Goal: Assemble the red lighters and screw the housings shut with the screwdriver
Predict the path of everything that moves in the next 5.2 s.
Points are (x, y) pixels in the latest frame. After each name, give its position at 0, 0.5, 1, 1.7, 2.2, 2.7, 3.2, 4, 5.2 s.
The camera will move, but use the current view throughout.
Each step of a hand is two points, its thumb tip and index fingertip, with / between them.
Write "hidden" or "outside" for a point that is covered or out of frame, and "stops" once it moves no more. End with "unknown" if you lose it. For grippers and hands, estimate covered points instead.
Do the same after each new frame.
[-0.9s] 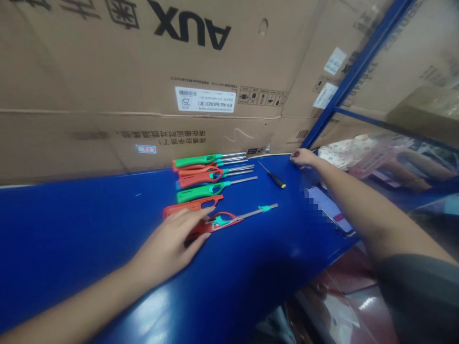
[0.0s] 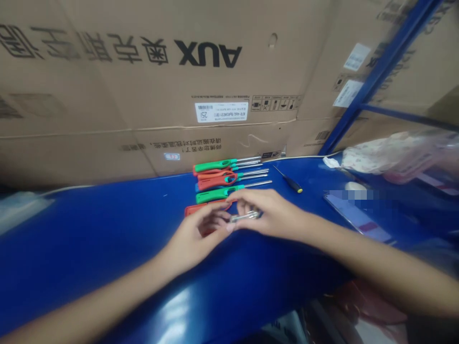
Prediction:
red lighter body with metal nozzle: (232, 223) (230, 224) (228, 225) (229, 227) (225, 230) stops
small clear gas cartridge: (245, 217) (220, 224) (203, 220) (207, 224) (202, 224) (202, 223) (205, 226) stops
left hand: (233, 226)/(232, 208) (224, 228)/(226, 228) (204, 227)/(209, 225) (208, 231)/(217, 223) (203, 224)/(213, 223) (207, 229)/(213, 220) (210, 231)/(218, 224) (211, 232)/(219, 225) (213, 236)/(222, 227)
right hand: (233, 226)/(228, 209) (225, 234)/(222, 203) (231, 228)/(224, 220) (234, 226)/(230, 226) (231, 228)/(233, 231) (227, 226)/(228, 230) stops

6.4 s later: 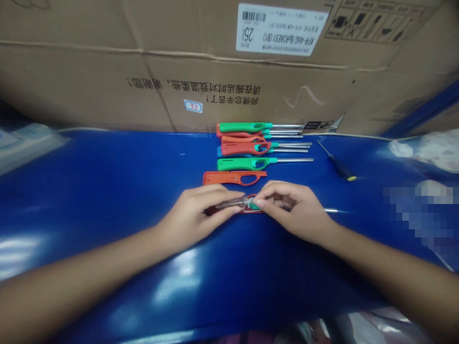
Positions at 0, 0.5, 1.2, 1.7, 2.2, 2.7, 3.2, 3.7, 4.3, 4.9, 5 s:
left hand: (237, 211)/(245, 198) (236, 209)/(245, 201) (237, 209)/(244, 201) (238, 208)/(244, 202) (238, 208)/(242, 199) (231, 213)/(234, 208) (229, 215)/(234, 207) (225, 212)/(235, 206) (226, 213)/(233, 208) stops
right hand: (256, 202)/(256, 207) (256, 201)/(255, 205) (258, 202)/(251, 201) (255, 199)/(252, 202) (259, 197)/(254, 201) (256, 217)/(243, 202) (257, 214)/(243, 204) (257, 217)/(244, 203) (258, 232)/(238, 210) (267, 207)/(253, 204) (265, 211)/(253, 205)

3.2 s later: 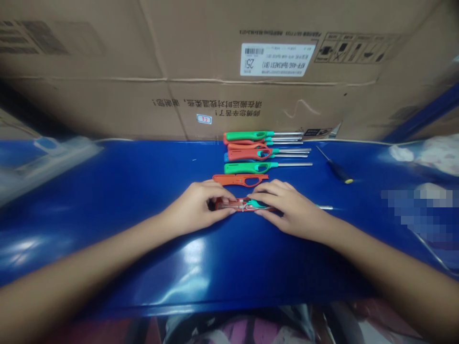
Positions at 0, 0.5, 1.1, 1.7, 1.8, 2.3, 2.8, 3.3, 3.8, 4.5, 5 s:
left hand: (234, 211)/(238, 204) (231, 208)/(239, 203) (231, 209)/(238, 205) (231, 210)/(237, 207) (231, 210)/(237, 206) (240, 225)/(255, 210) (234, 216)/(248, 208) (235, 215)/(248, 210) (232, 213)/(250, 208) stops
right hand: (258, 211)/(247, 202) (259, 213)/(247, 202) (259, 226)/(242, 207) (267, 205)/(255, 202) (266, 208)/(255, 203) (264, 207)/(254, 203) (261, 216)/(248, 202) (260, 222)/(243, 206) (280, 206)/(279, 206) (275, 206)/(275, 213) (268, 207)/(269, 206)

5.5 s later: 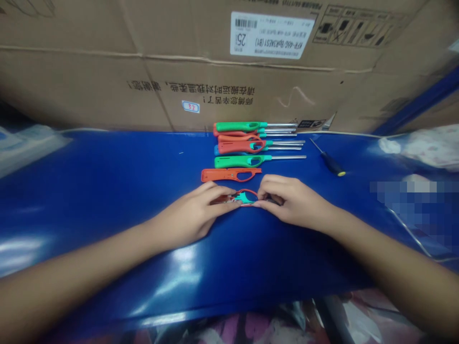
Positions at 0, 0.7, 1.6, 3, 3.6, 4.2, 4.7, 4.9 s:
red lighter housing cover: (230, 175) (230, 175) (230, 175) (229, 174) (257, 168) (245, 191) (231, 229) (231, 229)
left hand: (221, 211)/(244, 205) (219, 208)/(243, 204) (221, 209)/(243, 205) (228, 212)/(238, 198) (226, 207)/(234, 194) (227, 203)/(234, 182) (220, 198)/(227, 200) (223, 203)/(231, 198)
right hand: (257, 204)/(262, 204) (264, 206)/(257, 210) (262, 210)/(255, 212) (266, 184)/(251, 178) (273, 170)/(279, 170) (264, 184)/(254, 177) (255, 204)/(246, 186) (252, 234)/(244, 205)

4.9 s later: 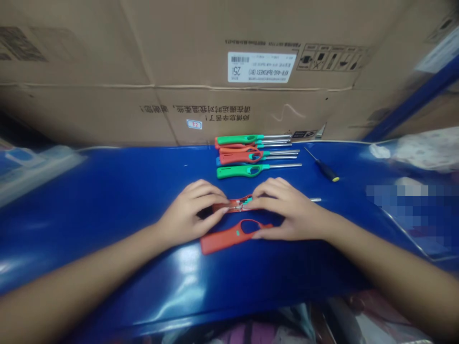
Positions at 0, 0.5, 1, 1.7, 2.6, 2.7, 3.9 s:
red lighter housing cover: (234, 235) (237, 207) (237, 203) (239, 204) (239, 198) (239, 198) (234, 208)
left hand: (226, 210)/(233, 205) (226, 218)/(234, 197) (226, 214)/(229, 202) (225, 215)/(231, 203) (227, 210)/(231, 198) (227, 211)/(231, 200) (233, 218)/(234, 212)
right hand: (254, 237)/(245, 211) (259, 212)/(261, 211) (256, 206)/(256, 204) (256, 210)/(249, 198) (259, 198)/(256, 197) (258, 201)/(256, 198) (246, 220)/(244, 205)

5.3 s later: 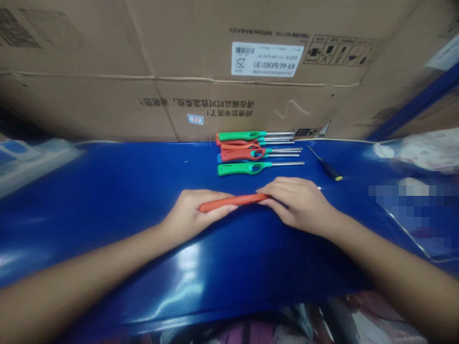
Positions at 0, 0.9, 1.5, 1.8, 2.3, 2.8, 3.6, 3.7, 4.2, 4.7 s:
red lighter body with metal nozzle: (242, 201) (240, 185) (243, 201) (242, 199) (241, 198) (242, 208) (248, 193) (247, 194) (244, 199) (247, 190)
red lighter housing cover: (233, 200) (230, 188) (234, 201) (232, 198) (230, 198) (231, 208) (234, 192) (234, 193) (231, 198) (235, 189)
left hand: (234, 210)/(237, 202) (229, 199)/(231, 189) (233, 213)/(238, 201) (234, 209)/(234, 196) (232, 206)/(232, 200) (229, 221)/(236, 209) (231, 201)/(230, 187) (233, 203)/(228, 194) (232, 208)/(231, 197) (231, 195)/(227, 189)
right hand: (263, 201)/(258, 197) (285, 170)/(282, 169) (266, 195)/(258, 195) (265, 200)/(260, 192) (268, 199)/(265, 197) (272, 205)/(266, 205) (273, 188)/(265, 181) (272, 190)/(264, 181) (270, 195)/(263, 192) (270, 189)/(268, 185)

